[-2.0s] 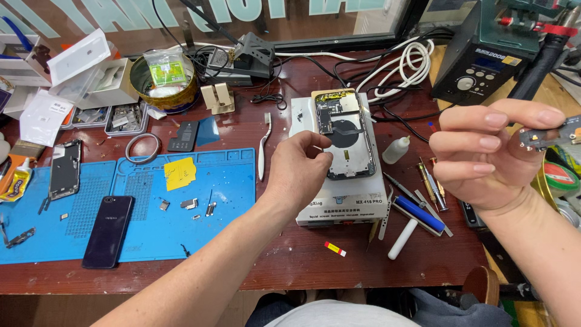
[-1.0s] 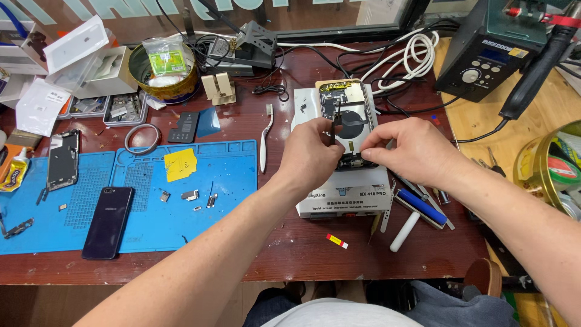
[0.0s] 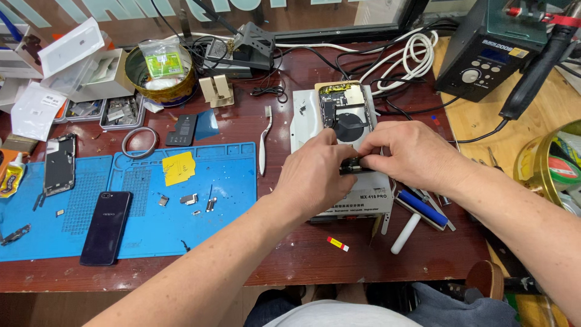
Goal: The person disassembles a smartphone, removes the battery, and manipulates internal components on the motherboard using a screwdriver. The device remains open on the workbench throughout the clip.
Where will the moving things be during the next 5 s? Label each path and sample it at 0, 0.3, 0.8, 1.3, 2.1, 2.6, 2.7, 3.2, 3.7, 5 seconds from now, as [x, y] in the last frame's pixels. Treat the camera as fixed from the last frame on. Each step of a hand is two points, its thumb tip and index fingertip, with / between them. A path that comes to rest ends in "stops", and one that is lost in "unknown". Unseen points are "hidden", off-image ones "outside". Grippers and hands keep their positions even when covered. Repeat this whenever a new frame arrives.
left hand: [351, 180]/[357, 155] [351, 178]/[355, 158] [350, 179]/[353, 160] [345, 177]/[345, 160] [349, 181]/[344, 151] [346, 180]/[342, 157] stops
right hand: [369, 163]/[363, 154] [370, 165]/[365, 153] [369, 180]/[363, 166] [366, 176]/[360, 165] [367, 158]/[359, 146] [365, 164]/[363, 153] [365, 162]/[364, 155] [366, 163]/[363, 154] [367, 174]/[365, 164] [366, 164]/[365, 158]

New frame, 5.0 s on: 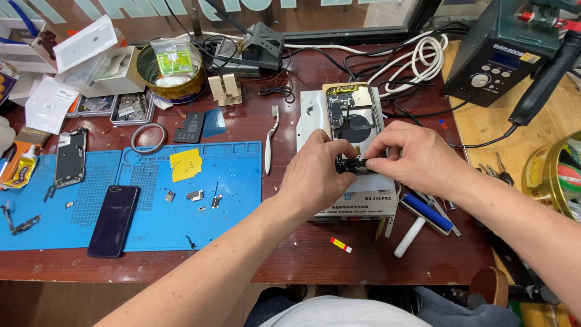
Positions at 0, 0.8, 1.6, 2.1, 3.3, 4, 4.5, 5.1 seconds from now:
black charging port flex cable: [352, 164] [352, 165] [353, 164] [356, 166] [354, 166] [358, 166] [357, 145] [358, 155]
left hand: [353, 182]/[352, 157] [351, 180]/[350, 150] [351, 176]/[354, 156] [351, 177]/[355, 158] [351, 177]/[356, 157] [351, 180]/[354, 160] [347, 180]/[352, 130] [333, 167]/[334, 144]
right hand: [372, 166]/[371, 161] [368, 168]/[370, 160] [367, 162]/[367, 157] [370, 180]/[366, 165] [370, 178]/[369, 166] [372, 176]/[368, 153] [375, 144]/[375, 140] [379, 154]/[374, 148]

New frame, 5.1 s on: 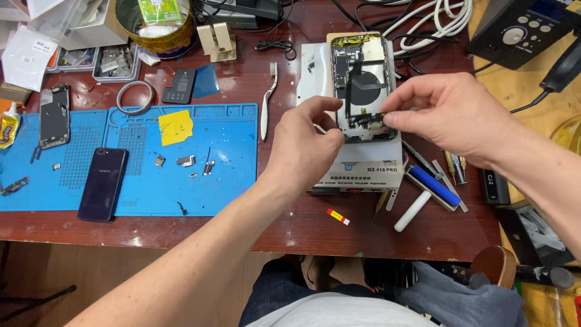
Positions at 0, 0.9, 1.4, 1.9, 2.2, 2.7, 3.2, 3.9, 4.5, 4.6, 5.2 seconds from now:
black charging port flex cable: [365, 120] [360, 133] [361, 129] [367, 131] [365, 132] [366, 133] [366, 136] [375, 134] stops
left hand: [335, 133]/[339, 106] [341, 119]/[338, 93] [355, 138]/[353, 78] [361, 149]/[366, 121] [360, 150]/[366, 125] [359, 135]/[365, 122] [355, 136]/[364, 123] [353, 136]/[362, 126] [356, 140]/[362, 126] [356, 139]/[360, 127] [360, 140]/[365, 126]
right hand: [390, 119]/[384, 112] [381, 131]/[375, 124] [385, 129]/[377, 116] [391, 127]/[379, 119] [387, 136]/[381, 122] [381, 138]/[376, 130] [380, 140]/[376, 132] [392, 136]/[393, 126] [387, 135]/[389, 124] [386, 132]/[385, 121] [388, 133]/[385, 126]

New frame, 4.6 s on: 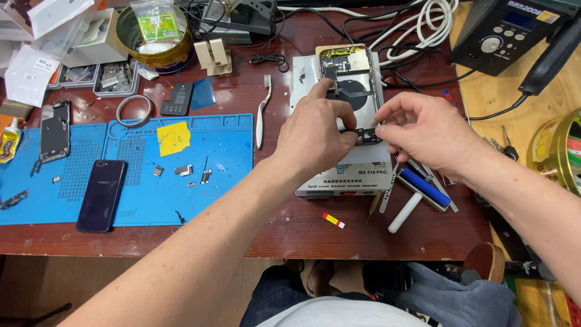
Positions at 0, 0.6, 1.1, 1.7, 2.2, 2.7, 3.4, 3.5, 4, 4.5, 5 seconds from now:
black charging port flex cable: [366, 135] [366, 134] [360, 136] [360, 136] [359, 136] [359, 136] [359, 135] [359, 135] [359, 135] [353, 137] [352, 138]
left hand: [348, 141]/[351, 129] [352, 141]/[356, 127] [352, 155]/[357, 129] stops
right hand: [376, 133]/[374, 123] [378, 134]/[375, 128] [378, 137]/[374, 127] [377, 151]/[371, 128] [376, 151]/[371, 129] [377, 150]/[371, 128] [375, 149]/[368, 126] [376, 149]/[367, 126] [376, 151]/[366, 124] [371, 149]/[369, 139] [370, 150]/[369, 140]

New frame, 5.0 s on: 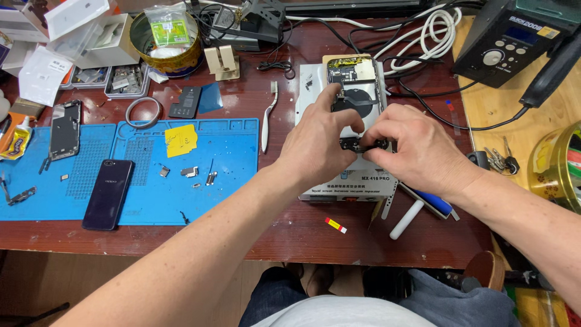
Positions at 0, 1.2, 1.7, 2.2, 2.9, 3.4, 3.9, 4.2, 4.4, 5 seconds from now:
black charging port flex cable: [354, 144] [366, 145] [368, 146] [369, 144] [368, 145] [362, 139] stops
brass precision screwdriver: [377, 211] [377, 211] [377, 211] [377, 211] [377, 211] [377, 211] [377, 211] [377, 211] [377, 211] [404, 188]
left hand: [351, 160]/[358, 132] [345, 160]/[355, 147] [351, 163]/[358, 150] [352, 161]/[359, 150] [355, 163]/[361, 149] [353, 167]/[362, 131] [284, 113]/[282, 114] [284, 127]/[280, 129] [294, 131]/[290, 133] [317, 138]/[315, 141]
right hand: [372, 156]/[371, 146] [376, 152]/[371, 137] [383, 145]/[372, 140] [387, 126]/[386, 109] [386, 134]/[383, 118] [384, 146]/[386, 114] [415, 114]/[409, 111] [449, 152]/[448, 152] [438, 181]/[439, 183] [393, 198]/[400, 204]

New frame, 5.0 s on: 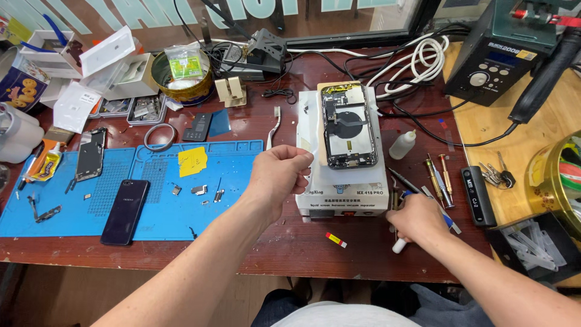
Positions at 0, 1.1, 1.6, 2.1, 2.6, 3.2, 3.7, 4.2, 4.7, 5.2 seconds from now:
brass precision screwdriver: [395, 204] [242, 137] [218, 167] [205, 177] [200, 179] [201, 180] [188, 158] [209, 82] [310, 37] [308, 28]
left hand: [311, 158]/[309, 161] [276, 197]/[276, 199] [232, 210]/[235, 206] [230, 218]/[236, 205] [229, 238]/[228, 206] [233, 240]/[234, 219] [230, 195]/[225, 188] [249, 130]/[251, 130] [310, 104]/[303, 108] [312, 101]/[303, 109]
right hand: [390, 215]/[398, 221] [284, 137]/[284, 131] [257, 171]/[262, 166] [251, 181]/[257, 179] [248, 183]/[253, 181] [248, 185]/[253, 182] [245, 157]/[257, 147] [261, 83]/[318, 28] [343, 52]/outside [344, 46]/outside

